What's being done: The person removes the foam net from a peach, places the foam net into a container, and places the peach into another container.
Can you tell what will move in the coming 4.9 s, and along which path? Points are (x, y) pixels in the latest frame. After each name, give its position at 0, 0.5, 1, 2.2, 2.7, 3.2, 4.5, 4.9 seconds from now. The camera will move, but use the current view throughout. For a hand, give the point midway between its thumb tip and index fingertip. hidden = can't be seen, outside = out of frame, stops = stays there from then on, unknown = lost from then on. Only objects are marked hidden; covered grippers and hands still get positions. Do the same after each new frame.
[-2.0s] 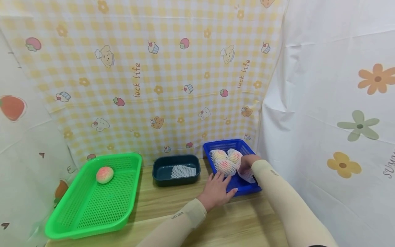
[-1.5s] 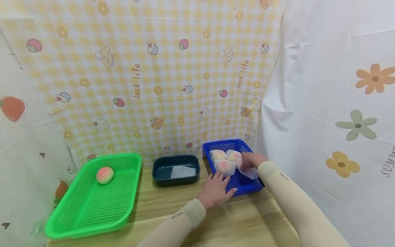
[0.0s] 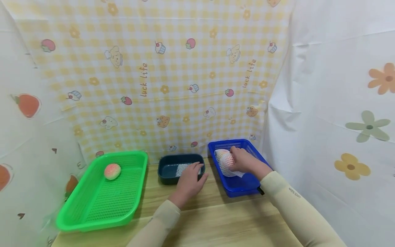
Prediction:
pink peach: (228, 161) (214, 164) (194, 177) (183, 205) (182, 205) (183, 203) stops
white foam net: (229, 163) (212, 165) (192, 177) (180, 206) (179, 206) (181, 203) stops
left hand: (204, 170) (184, 169) (169, 175) unknown
right hand: (228, 162) (211, 166) (192, 180) (177, 208) (178, 208) (179, 201) (185, 201) (182, 203)

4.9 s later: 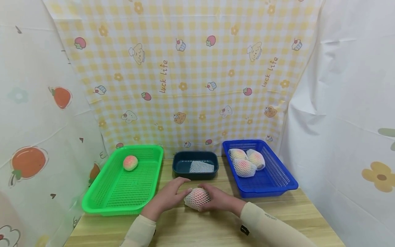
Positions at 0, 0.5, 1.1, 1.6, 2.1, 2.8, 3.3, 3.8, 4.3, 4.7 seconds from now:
pink peach: (198, 198) (197, 198) (203, 182) (203, 182) (202, 183) (199, 182) (199, 182) (197, 181) (194, 179) (193, 179)
white foam net: (197, 198) (197, 198) (202, 182) (202, 182) (201, 183) (198, 182) (198, 182) (198, 181) (199, 177) (200, 178)
right hand: (195, 199) (195, 200) (201, 184) (201, 184) (199, 184) (195, 185) (195, 184) (195, 184) (199, 181) (201, 182)

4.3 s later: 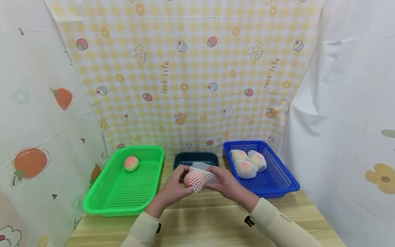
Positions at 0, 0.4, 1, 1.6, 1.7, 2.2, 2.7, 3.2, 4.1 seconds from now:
white foam net: (200, 178) (201, 179) (204, 179) (203, 161) (202, 156) (198, 149) (199, 147) (198, 155) (199, 165)
right hand: (200, 182) (202, 183) (205, 183) (209, 161) (207, 157) (201, 150) (202, 148) (200, 154) (201, 168)

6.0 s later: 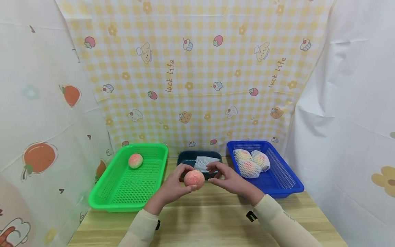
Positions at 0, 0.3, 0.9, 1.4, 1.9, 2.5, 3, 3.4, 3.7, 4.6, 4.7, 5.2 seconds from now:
pink peach: (194, 180) (192, 178) (171, 164) (157, 157) (150, 149) (143, 144) (149, 150) (151, 154) (151, 157) (152, 160) stops
left hand: (194, 180) (192, 179) (170, 163) (154, 155) (149, 147) (140, 141) (145, 146) (148, 151) (148, 153) (148, 156) (148, 155) (156, 146)
right hand: (205, 175) (205, 177) (206, 179) (207, 182) (209, 184) (208, 186) (209, 187) (211, 188) stops

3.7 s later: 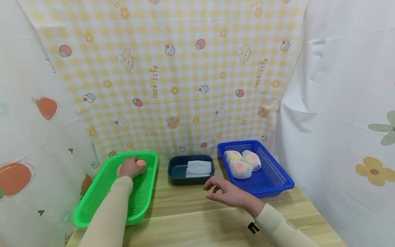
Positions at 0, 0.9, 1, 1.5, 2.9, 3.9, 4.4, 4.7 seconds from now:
left hand: (136, 162) (137, 165) (137, 164) (144, 154) (198, 183) (236, 184) (248, 184) (247, 187)
right hand: (203, 194) (204, 194) (204, 194) (205, 193) (215, 186) (242, 177) (245, 172) (244, 165)

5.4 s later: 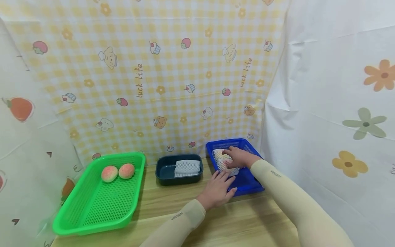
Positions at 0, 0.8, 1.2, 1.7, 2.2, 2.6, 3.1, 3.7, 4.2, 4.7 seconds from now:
peach wrapped in white foam net: (228, 165) (226, 164) (226, 163) (226, 161) (224, 157) (221, 158) (206, 163) (190, 177) (183, 182) (182, 202)
left hand: (234, 184) (234, 185) (234, 185) (234, 186) (234, 185) (215, 178) (185, 170) (168, 173) (165, 174) (166, 177)
right hand: (222, 161) (220, 168) (220, 167) (223, 161) (223, 156) (219, 158) (203, 165) (187, 177) (181, 185) (180, 204)

